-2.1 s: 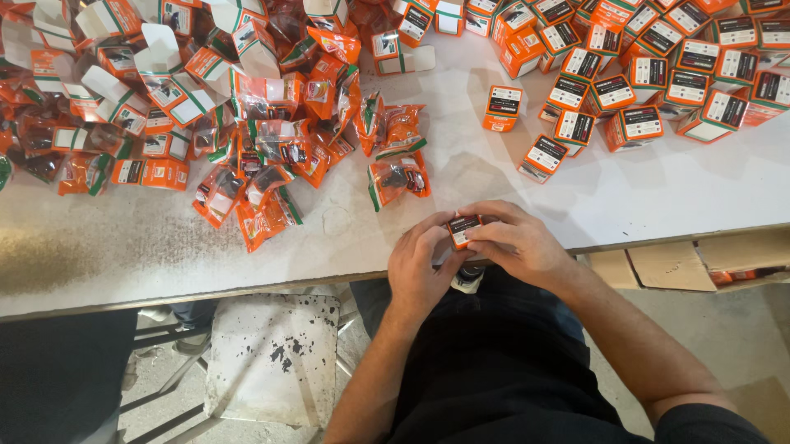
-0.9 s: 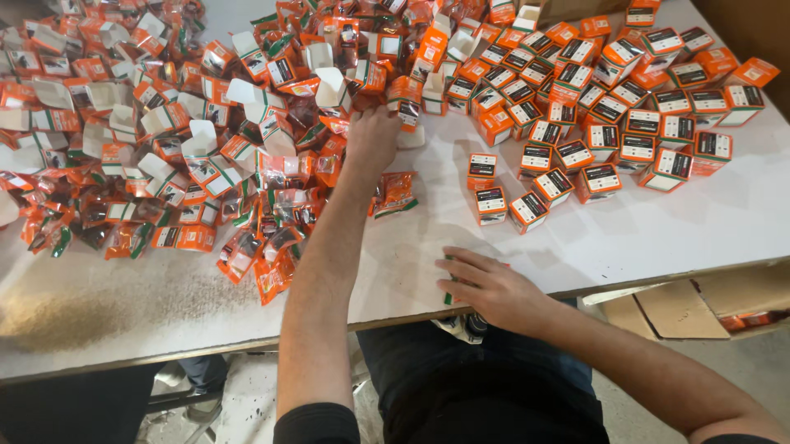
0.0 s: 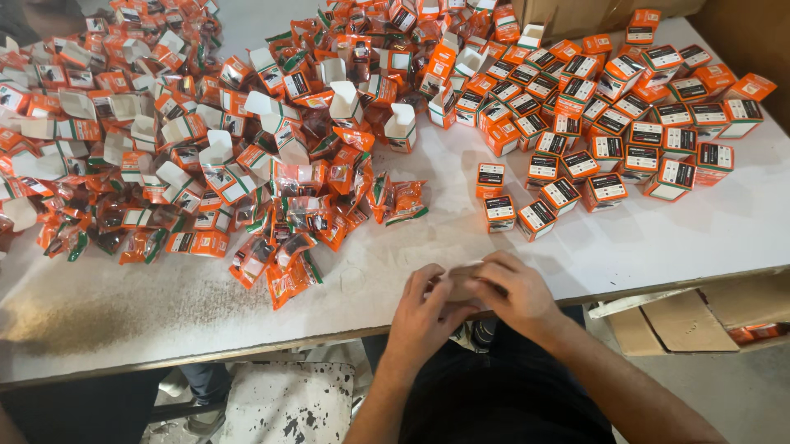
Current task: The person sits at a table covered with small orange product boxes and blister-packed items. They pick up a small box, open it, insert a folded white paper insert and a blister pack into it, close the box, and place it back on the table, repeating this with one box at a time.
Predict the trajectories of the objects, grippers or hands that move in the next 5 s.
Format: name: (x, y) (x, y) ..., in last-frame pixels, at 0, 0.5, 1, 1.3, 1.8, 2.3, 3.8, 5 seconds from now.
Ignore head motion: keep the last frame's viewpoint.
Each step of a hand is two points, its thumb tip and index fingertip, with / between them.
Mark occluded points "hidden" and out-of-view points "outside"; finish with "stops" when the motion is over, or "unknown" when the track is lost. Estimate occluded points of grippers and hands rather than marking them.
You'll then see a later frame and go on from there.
small orange box with black and white label: (463, 287) (462, 284) (466, 281) (465, 274) (463, 273) (464, 275) (466, 270) (466, 282)
orange and green plastic packet: hidden hidden hidden (525, 264) (467, 279) (465, 277) (465, 272) hidden
left hand: (468, 308)/(455, 282) (437, 303)/(447, 279) (464, 313)/(450, 285) (471, 295)/(452, 263) (470, 297)/(457, 262) (469, 299)/(450, 270) (463, 291)/(459, 271) (467, 293)/(445, 275)
right hand: (470, 285)/(477, 274) (478, 272)/(478, 263) (483, 269)/(478, 258) (523, 266)/(526, 240) (470, 278)/(470, 263) (473, 292)/(469, 271) (478, 270)/(478, 247) (468, 292)/(464, 273)

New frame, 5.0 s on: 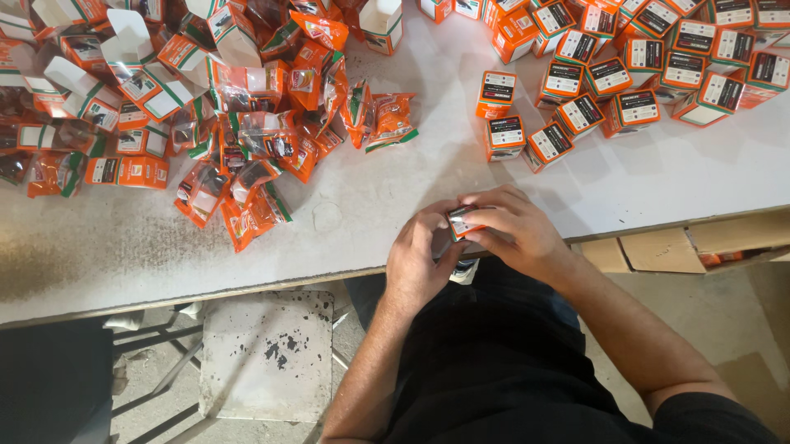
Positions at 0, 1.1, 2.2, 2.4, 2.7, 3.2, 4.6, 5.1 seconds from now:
small orange box with black and white label: (464, 224) (555, 173) stops
small orange box with black and white label: (381, 27) (391, 14) (466, 231) (469, 233) (463, 231) (466, 225) (474, 216) (464, 210)
orange and green plastic packet: (391, 120) (396, 181) hidden hidden (474, 228) (472, 223) (478, 216) hidden
left hand: (466, 240)/(443, 221) (387, 24)/(392, 15) (448, 264)/(449, 238) (471, 267)/(455, 241) (470, 259)/(453, 212) (466, 257)/(463, 216) (472, 244)/(472, 226) (473, 244)/(467, 225)
right hand: (468, 238)/(466, 218) (389, 201)/(408, 181) (490, 209)/(486, 202) (503, 218)/(496, 199) (469, 240)/(487, 202) (476, 239)/(482, 215) (496, 232)/(504, 195) (475, 225)/(473, 200)

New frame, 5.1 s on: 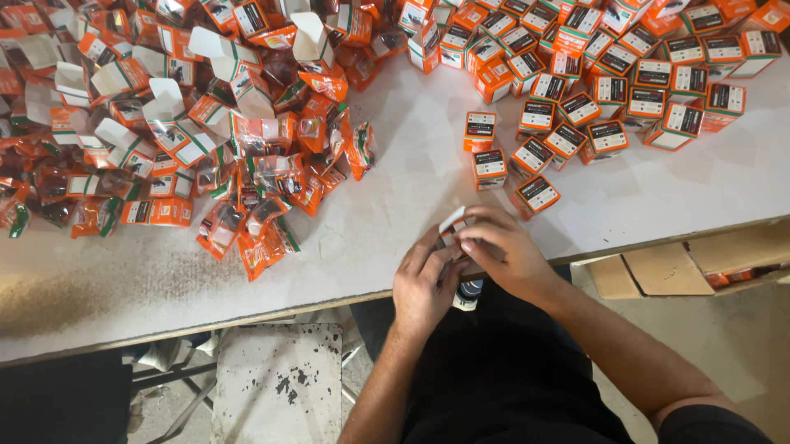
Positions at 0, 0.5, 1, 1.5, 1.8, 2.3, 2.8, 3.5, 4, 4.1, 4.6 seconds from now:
small orange box with black and white label: (454, 234) (461, 246) (461, 250) (460, 246) (468, 237) (513, 163) stops
small orange box with black and white label: (312, 43) (312, 43) (312, 43) (312, 43) (312, 43) (312, 43) (312, 44) (447, 255) (451, 248) (445, 241) (439, 235)
orange and green plastic packet: (359, 149) (359, 149) (359, 149) (359, 149) (359, 149) (352, 153) (427, 223) (472, 225) (481, 225) (483, 225) (467, 226)
left hand: (462, 264)/(454, 246) (460, 262)/(435, 242) (457, 266)/(451, 249) (455, 260)/(452, 249) (436, 271)/(439, 248) (297, 213)/(283, 198) (332, 59)/(322, 55) (448, 287)/(436, 244) (455, 273)/(442, 252) (451, 258)/(437, 230) (451, 273)/(437, 223)
right hand: (465, 247)/(461, 224) (465, 255)/(459, 233) (468, 266)/(457, 241) (472, 265)/(462, 242) (480, 252)/(476, 237) (358, 188)/(348, 156) (423, 239)/(416, 227) (451, 249)/(453, 240) (462, 227)/(468, 210) (480, 237)/(497, 213) (441, 258)/(444, 229)

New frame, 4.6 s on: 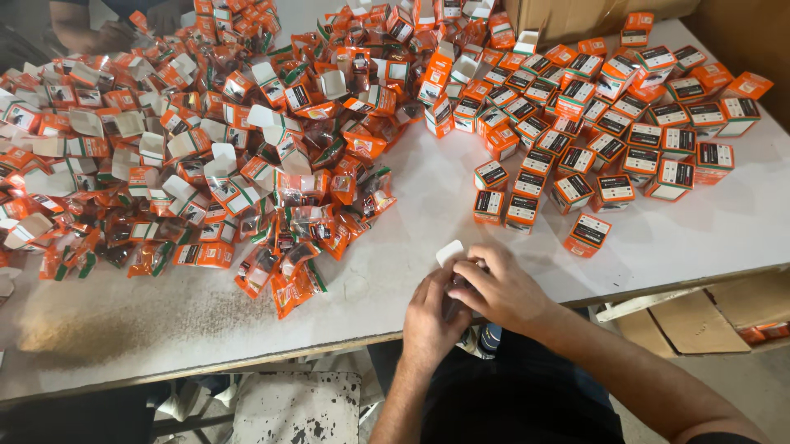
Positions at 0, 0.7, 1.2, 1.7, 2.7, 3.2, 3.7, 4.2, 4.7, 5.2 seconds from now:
small orange box with black and white label: (453, 274) (461, 274) (460, 271) (470, 264) (474, 282) (475, 282) (469, 281) (538, 236) stops
small orange box with orange lid: (343, 186) (343, 186) (343, 186) (343, 186) (343, 186) (343, 186) (343, 186) (343, 186) (375, 202) (415, 222)
orange and green plastic packet: (477, 265) (458, 266) (455, 263) (467, 260) hidden hidden hidden hidden hidden hidden
orange and green plastic packet: (375, 191) (375, 191) (375, 191) (375, 191) (375, 191) (375, 191) (375, 191) (385, 192) (462, 266) (478, 290)
left hand: (465, 310)/(451, 262) (464, 303)/(453, 275) (462, 296)/(456, 271) (462, 293)/(464, 270) (467, 296)/(443, 282) (469, 295)/(446, 281) (463, 305)/(462, 297) (394, 210)/(410, 199) (362, 166)/(355, 155) (386, 178)/(366, 139)
right hand: (455, 295)/(458, 268) (474, 300)/(468, 274) (470, 298)/(467, 270) (499, 281)/(495, 256) (475, 291)/(468, 275) (476, 290)/(471, 277) (482, 304)/(470, 288) (475, 285)/(475, 261) (449, 295)/(457, 282) (468, 307)/(454, 290)

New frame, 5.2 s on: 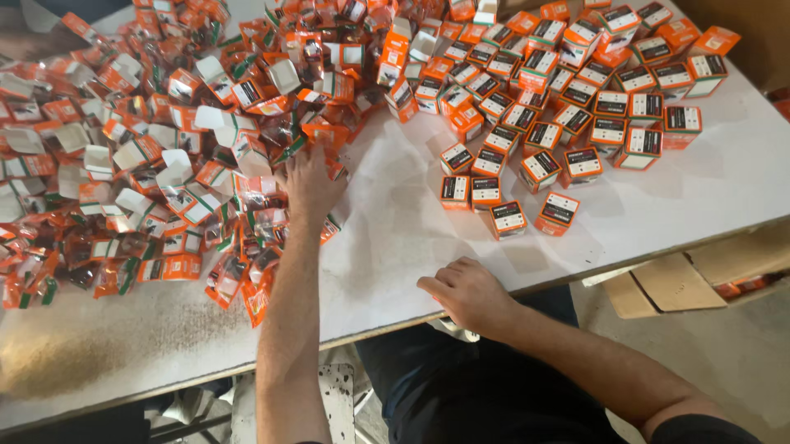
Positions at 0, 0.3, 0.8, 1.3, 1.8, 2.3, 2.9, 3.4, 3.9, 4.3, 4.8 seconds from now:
small orange box with orange lid: (375, 221) (402, 233) (427, 274) (436, 277) (427, 278) (425, 274) (421, 269) (423, 268) (422, 268) (429, 279) (430, 271)
orange and green plastic packet: (447, 282) (459, 297) hidden hidden hidden (478, 280) (421, 269) (427, 268) hidden hidden hidden
left hand: (346, 173)/(319, 134) (415, 279)/(426, 246) (428, 317)/(451, 282) (423, 315)/(431, 290) (441, 308)/(420, 288) (433, 293)/(415, 259) (432, 294)/(417, 265) (427, 295)/(421, 271) (427, 294)/(423, 268) (430, 294)/(407, 277) (433, 290)/(414, 266)
right hand: (439, 301)/(422, 285) (447, 286)/(438, 256) (455, 291)/(442, 255) (456, 275)/(435, 257) (442, 269)/(433, 247) (478, 292)/(486, 258) (438, 288)/(428, 265) (438, 278)/(434, 261) (440, 274)/(432, 260) (443, 301)/(427, 273) (440, 284)/(426, 267)

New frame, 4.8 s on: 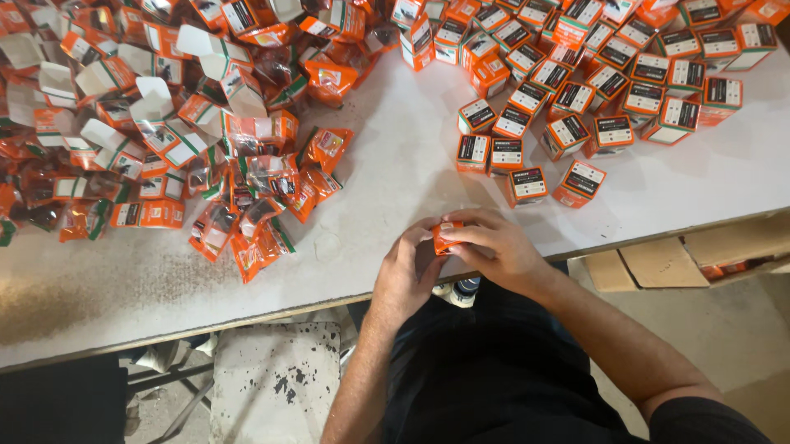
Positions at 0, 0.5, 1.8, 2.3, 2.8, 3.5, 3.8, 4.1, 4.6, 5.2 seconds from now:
small orange box with white flap: (220, 58) (220, 58) (210, 59) (439, 239) (437, 243) (452, 230) (451, 227) (440, 227) (445, 229) (456, 222)
orange and green plastic packet: (326, 148) (326, 148) (371, 184) (502, 255) (484, 243) (489, 225) (507, 219) (442, 229) (446, 237) hidden
left hand: (447, 257)/(431, 231) (456, 268)/(447, 236) (247, 84)/(256, 72) (429, 251)/(432, 230) (425, 252)/(420, 250) (462, 252)/(441, 230) (457, 252)/(441, 211) (455, 249)/(436, 207) (454, 257)/(441, 224) (453, 253)/(454, 223)
right hand: (456, 251)/(444, 233) (470, 250)/(459, 233) (359, 194)/(346, 172) (486, 248)/(474, 240) (469, 237)/(472, 230) (466, 223)/(483, 206) (495, 239)/(516, 190) (471, 253)/(448, 232) (449, 246)/(445, 226) (466, 243)/(458, 215)

